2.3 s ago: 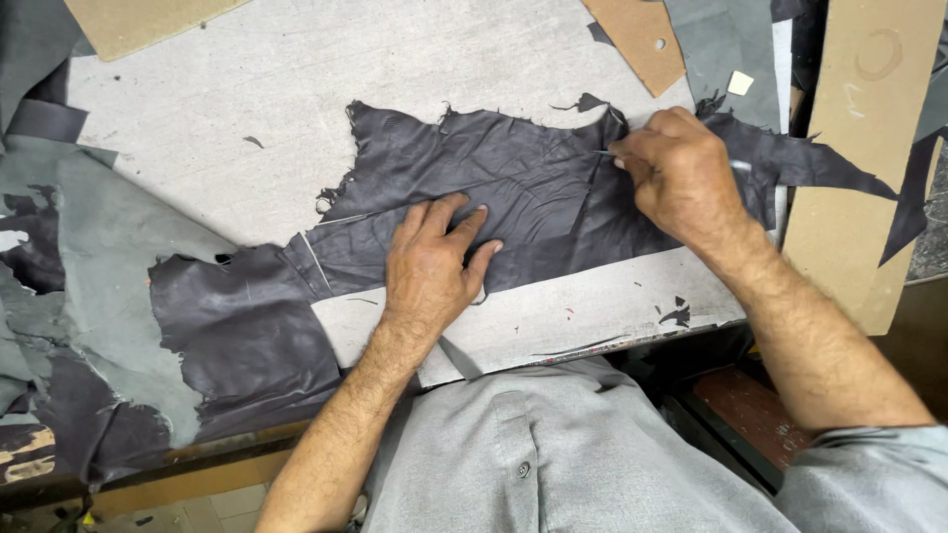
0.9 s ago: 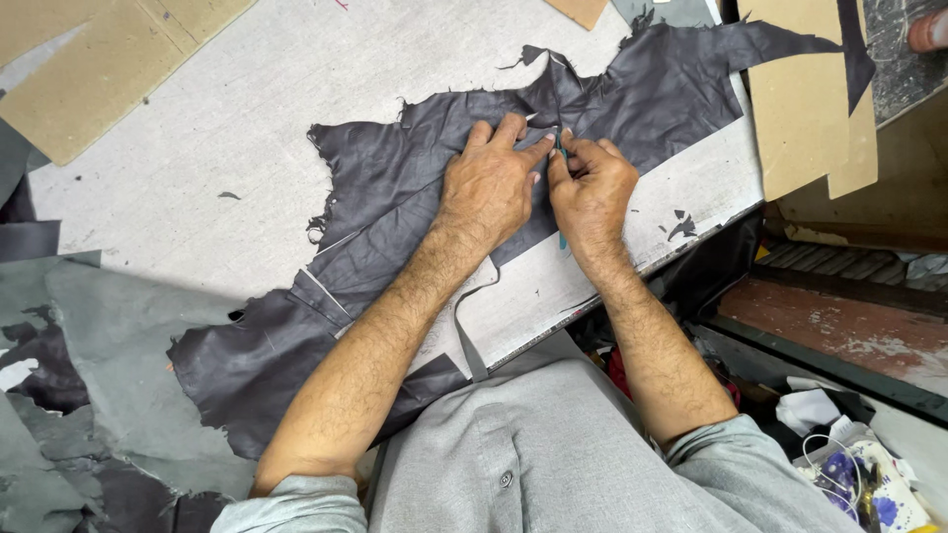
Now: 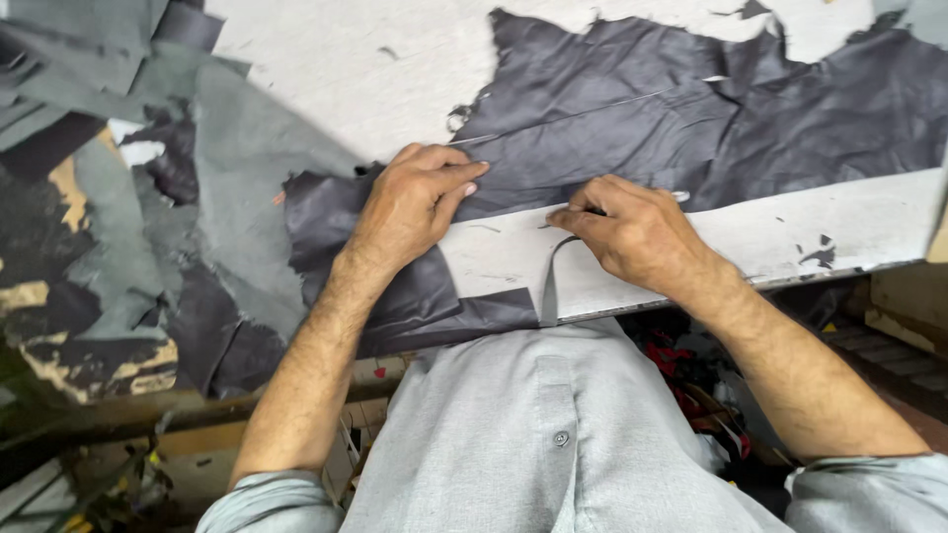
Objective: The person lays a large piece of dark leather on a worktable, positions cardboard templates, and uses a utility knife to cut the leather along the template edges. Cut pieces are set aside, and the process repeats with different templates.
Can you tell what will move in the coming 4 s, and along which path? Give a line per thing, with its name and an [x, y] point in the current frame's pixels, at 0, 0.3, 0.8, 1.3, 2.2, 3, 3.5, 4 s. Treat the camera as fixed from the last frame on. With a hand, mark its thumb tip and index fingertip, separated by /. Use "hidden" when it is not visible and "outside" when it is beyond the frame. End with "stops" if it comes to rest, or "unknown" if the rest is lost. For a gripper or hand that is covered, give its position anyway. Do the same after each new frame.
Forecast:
teal utility knife: [652, 200] [576, 194] [698, 174] [716, 168] [891, 134] [770, 126] [819, 66] outside
long dark leather strip: hidden hidden hidden [591, 146] [591, 146] [609, 158] [612, 112] [600, 99]
left hand: [474, 187]/[486, 169] [469, 201]/[480, 174] [471, 208]/[484, 172] [594, 223]/[582, 172] [601, 208]/[565, 159] [534, 189]/[526, 148] [530, 175]/[509, 135] [519, 162]/[490, 138]
right hand: [568, 226]/[563, 220] [486, 220]/[475, 214] [617, 192]/[589, 182] [626, 192]/[608, 188] [779, 160]/[753, 147] [699, 153]/[715, 121] [750, 60]/[780, 12] outside

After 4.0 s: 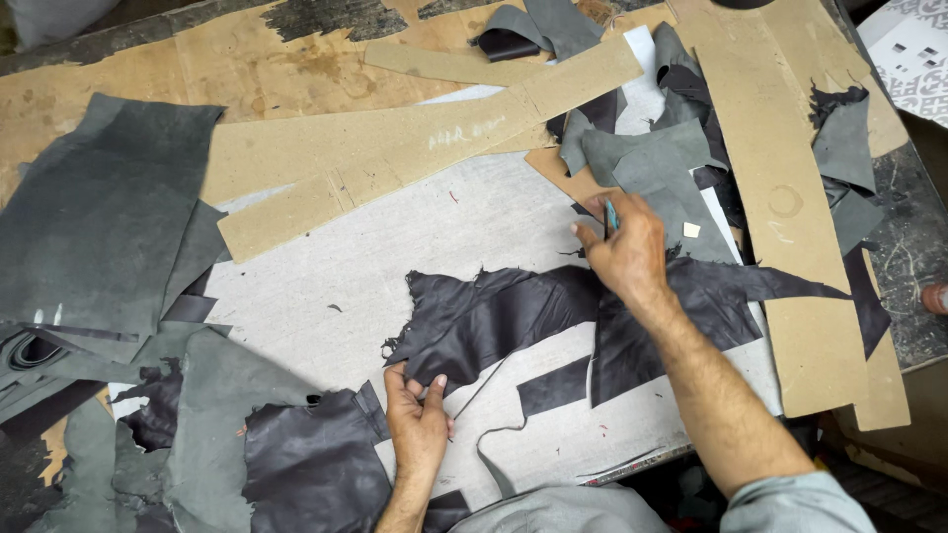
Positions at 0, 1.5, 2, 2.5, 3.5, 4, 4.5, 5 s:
teal utility knife: [610, 218] [572, 249] outside outside [645, 410] [671, 317] [612, 313] [576, 333]
long dark leather strip: [496, 326] [515, 330] [507, 325] [511, 323] [511, 323] [511, 323] [520, 318] [348, 430]
long dark leather strip: [541, 27] hidden [554, 15] [498, 44] [540, 400] [522, 313] [518, 308] [325, 423]
left hand: [442, 379]/[418, 362] [435, 354]/[419, 330] [398, 363]/[381, 353] [411, 351]/[336, 314] [486, 425]/[478, 419] [459, 382]/[443, 349] [471, 378]/[470, 350] [339, 421]/[343, 361]
right hand: [577, 226]/[596, 202] [576, 280]/[571, 271] [554, 34]/[586, 13] [485, 93]/[497, 63] [628, 380]/[617, 344] [621, 296]/[630, 277] [571, 310]/[587, 290] [567, 328]/[577, 307]

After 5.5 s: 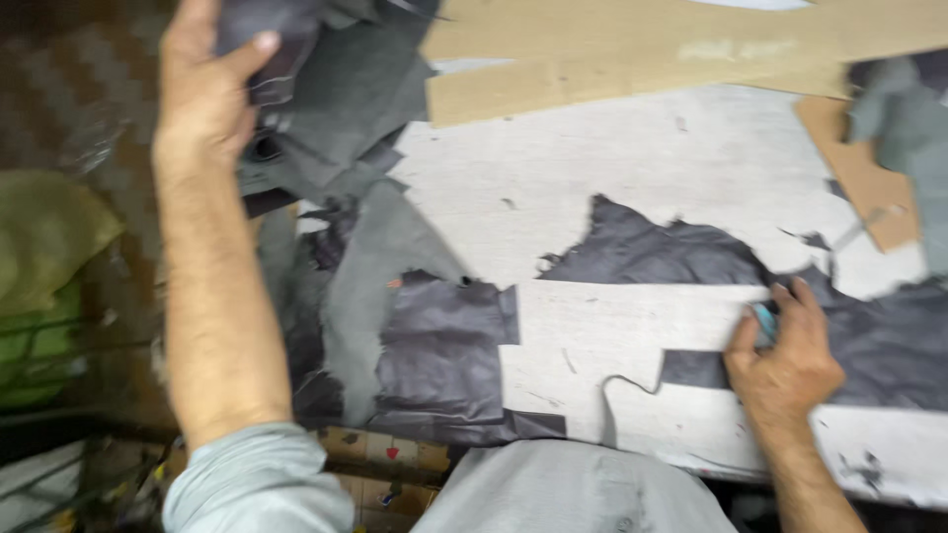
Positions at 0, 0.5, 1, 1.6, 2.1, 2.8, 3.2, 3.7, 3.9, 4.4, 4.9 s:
teal utility knife: [764, 320] [768, 332] [774, 269] [777, 272] [890, 354] [843, 315] outside [944, 132] [943, 202] [938, 132] outside
large ragged dark leather piece: [785, 289] [785, 289] [803, 316] [772, 314] [722, 274] [663, 273] [654, 260] stops
long dark leather strip: [274, 44] [288, 94] stops
long dark leather strip: [271, 33] [288, 87] stops
grey leather rectangle: outside outside outside outside outside outside outside [863, 279] stops
dark grey-green leather rectangle: hidden hidden hidden hidden hidden outside outside [930, 119] outside outside outside
grey leather rectangle: hidden hidden hidden hidden hidden hidden hidden hidden [885, 104] [882, 110] outside
left hand: [273, 56]/outside [442, 194]/[428, 167] [597, 263]/[584, 249] [554, 218]/[539, 229] [490, 159]/[479, 158] [665, 397]/[656, 305] [663, 395]/[653, 308] [663, 391]/[654, 309] [665, 390]/[655, 310] [664, 383]/[653, 310] [661, 379]/[649, 311]
right hand: [757, 314]/[778, 297] [759, 320]/[785, 302] [733, 277]/[777, 259] [772, 266]/[789, 263] [847, 341]/[874, 351] [847, 317]/[854, 293] [925, 224]/outside [894, 169]/[918, 133] [913, 225]/[928, 203] [921, 148]/outside outside

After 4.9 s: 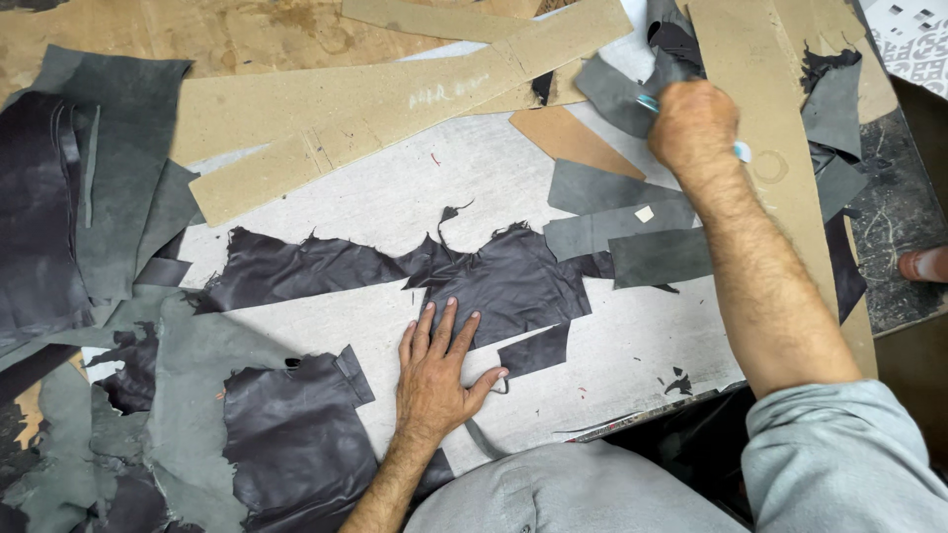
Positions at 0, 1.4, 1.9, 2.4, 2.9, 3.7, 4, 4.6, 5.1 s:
teal utility knife: [659, 108] [501, 396] [573, 363] [557, 364] [465, 430] [558, 363] [598, 335] [661, 191] [642, 126]
small brown cardboard template: [575, 145] [502, 309] [498, 312] [502, 313] [501, 316] [504, 315] [511, 312] [513, 312] [501, 314]
grey leather rectangle: [615, 227] [615, 227] [615, 227] [615, 227] [615, 227] [615, 227] [615, 227] [615, 227] [627, 163]
grey leather rectangle: [600, 190] [600, 190] [600, 190] [600, 190] [600, 190] [600, 190] [600, 190] [601, 193] [610, 141]
dark grey-green leather rectangle: [667, 258] [667, 258] [667, 258] [667, 258] [667, 258] [667, 258] [667, 258] [619, 209] [620, 118]
grey leather rectangle: [616, 95] [655, 154] stops
left hand: [504, 373]/[474, 318] [482, 391]/[446, 354] [450, 362]/[432, 335] [453, 363]/[440, 338] [463, 318]/[490, 299] [468, 310]/[498, 301] [468, 331]/[493, 313] [478, 348]/[494, 313] [468, 346]/[492, 319]
right hand: [658, 115]/[657, 102] [504, 346]/[502, 322] [562, 322]/[561, 302] [564, 323]/[556, 312] [509, 426]/[492, 397] [464, 412]/[450, 380] [608, 318]/[604, 286] [627, 218]/[632, 192] [620, 153]/[627, 124]

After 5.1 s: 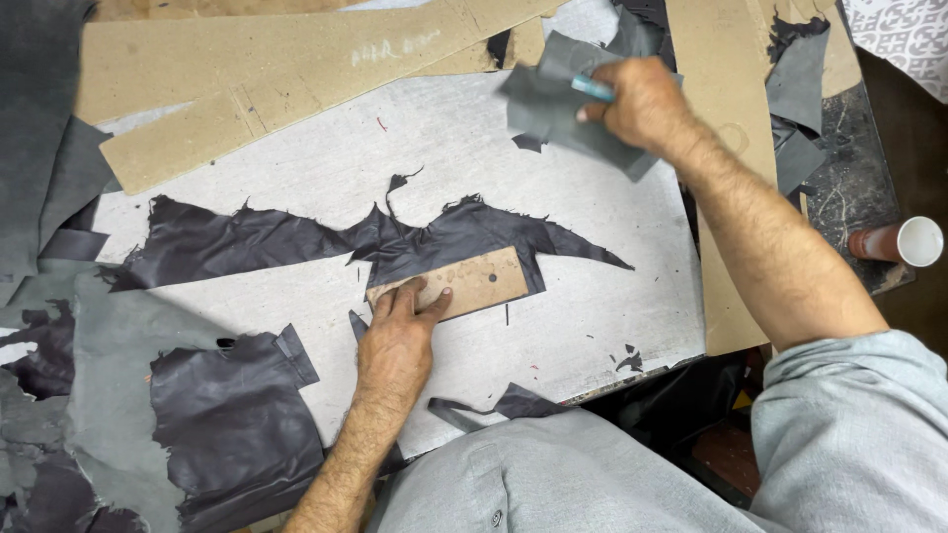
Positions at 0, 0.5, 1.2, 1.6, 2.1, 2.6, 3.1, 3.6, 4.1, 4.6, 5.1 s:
teal utility knife: [592, 89] [628, 149] [682, 240] [531, 264] [566, 317] [625, 243] stops
small brown cardboard template: [452, 289] [439, 294] [451, 288] [449, 293] [459, 290] [459, 311] stops
grey leather rectangle: [585, 130] [592, 126] [592, 126] [592, 126] [592, 126] [592, 78] [565, 109] [597, 80] [589, 70] [559, 111] [598, 89]
grey leather rectangle: [570, 107] [617, 87] [617, 87] [617, 87] [617, 87] [617, 87] [617, 87] [617, 87] [634, 82] [632, 87] [553, 82]
dark grey-green leather rectangle: [578, 81] [576, 94] [576, 94] [576, 94] [576, 94] [575, 49] [561, 55] [452, 192] [462, 194] [476, 192] [483, 187]
grey leather rectangle: [603, 120] [603, 120] [603, 120] [603, 120] [603, 120] [603, 120] [603, 120] [603, 120] [603, 120] [446, 198] [432, 178]
short dark leather rectangle: hidden hidden hidden hidden hidden [460, 273] [459, 166] [458, 140] [447, 131] [447, 124] [435, 126]
left hand: [418, 323]/[444, 294] [431, 333]/[442, 307] [449, 317]/[442, 301] [476, 301]/[491, 271] [484, 299]/[474, 245] [465, 274]/[455, 267] [419, 157]/[409, 135] [385, 159]/[423, 159] [399, 193]/[427, 154] [394, 158]/[432, 164] [462, 186]/[452, 168]
right hand: [579, 120]/[588, 89] [436, 258]/[423, 254] [616, 231]/[608, 225] [525, 264]/[528, 245] [559, 322]/[555, 301] [573, 107]/[604, 63] [557, 103]/[575, 76] [500, 155]/[508, 123] [587, 106]/[615, 74] [570, 106]/[599, 74] [596, 91]/[600, 52]

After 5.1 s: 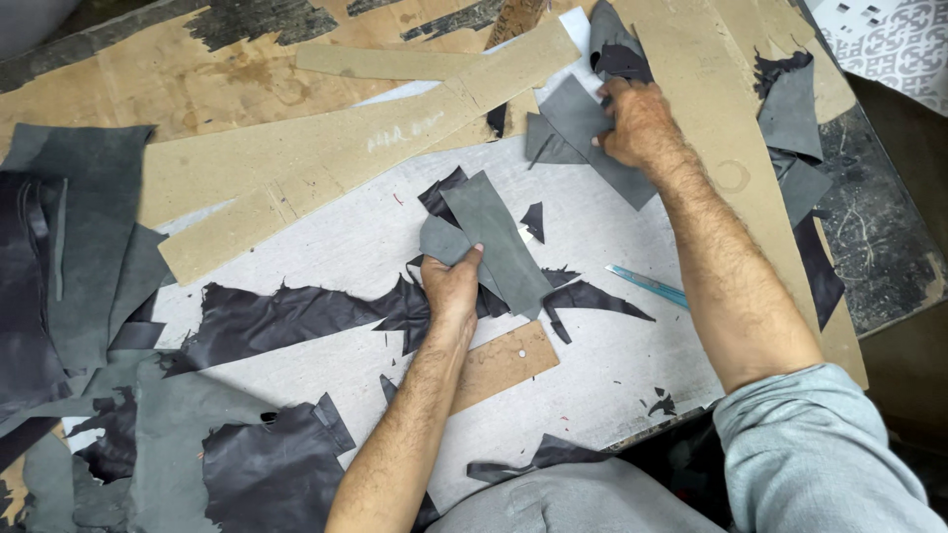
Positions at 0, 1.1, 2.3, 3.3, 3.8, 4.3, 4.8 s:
large ragged dark leather piece: [400, 306] [400, 306] [429, 280] [503, 272] [520, 274] [503, 417] [560, 476]
small brown cardboard template: [492, 364] [492, 364] [492, 364] [492, 364] [492, 364] [474, 373] [443, 333]
grey leather rectangle: [600, 141] [438, 169] [415, 176] stops
grey leather rectangle: [555, 139] [493, 205] [467, 191] stops
dark grey-green leather rectangle: [499, 244] [464, 187] [449, 173] stops
grey leather rectangle: [449, 244] [393, 187] [382, 192] stops
short dark leather rectangle: [447, 200] [459, 240] [379, 244] stops
dark leather offcut with thin tail: [563, 450] [563, 450] [563, 450] [563, 450] [563, 450] [511, 447] [546, 467]
left hand: [479, 246]/[468, 230] [421, 190]/[402, 185] [329, 479]/[284, 430] [484, 345]/[493, 334] [503, 370]/[485, 323] [463, 405]/[433, 367] [409, 364]/[405, 361]
right hand: [598, 142]/[597, 107] [543, 239]/[538, 237] [474, 278]/[472, 261] [561, 237]/[539, 216] [533, 213]/[516, 203] [518, 400]/[500, 374] [587, 490]/[567, 468]

